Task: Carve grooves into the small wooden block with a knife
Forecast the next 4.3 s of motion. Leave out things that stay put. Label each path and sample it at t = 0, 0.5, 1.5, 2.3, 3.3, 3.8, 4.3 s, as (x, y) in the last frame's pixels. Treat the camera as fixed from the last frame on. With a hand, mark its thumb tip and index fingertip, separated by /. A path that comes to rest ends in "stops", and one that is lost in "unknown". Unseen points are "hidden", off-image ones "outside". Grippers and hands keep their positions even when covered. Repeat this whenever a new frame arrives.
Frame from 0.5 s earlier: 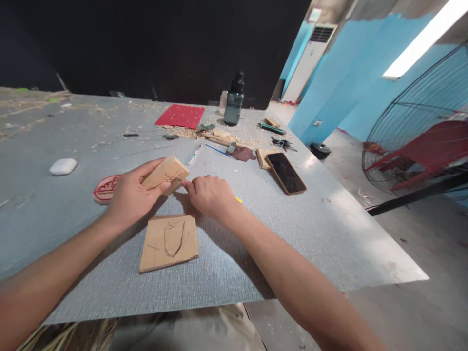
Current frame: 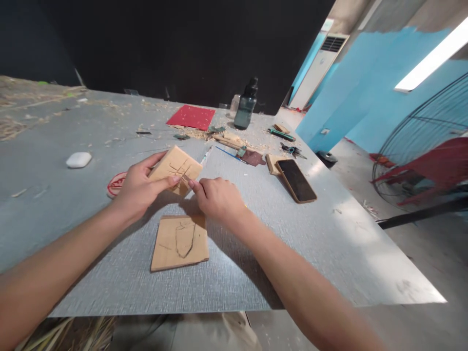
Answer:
small carved wooden block: (178, 170) (178, 171) (179, 171) (180, 173) (172, 173) (175, 176) (173, 179)
left hand: (183, 176)/(177, 152) (182, 178)/(179, 155) (181, 180)/(181, 155) (181, 181)/(183, 160) (170, 174)/(163, 150) (168, 175)/(168, 158) (158, 169)/(153, 145)
right hand: (191, 181)/(200, 194) (191, 181)/(202, 192) (193, 181)/(203, 192) (193, 182)/(206, 192) (199, 183)/(211, 194) stops

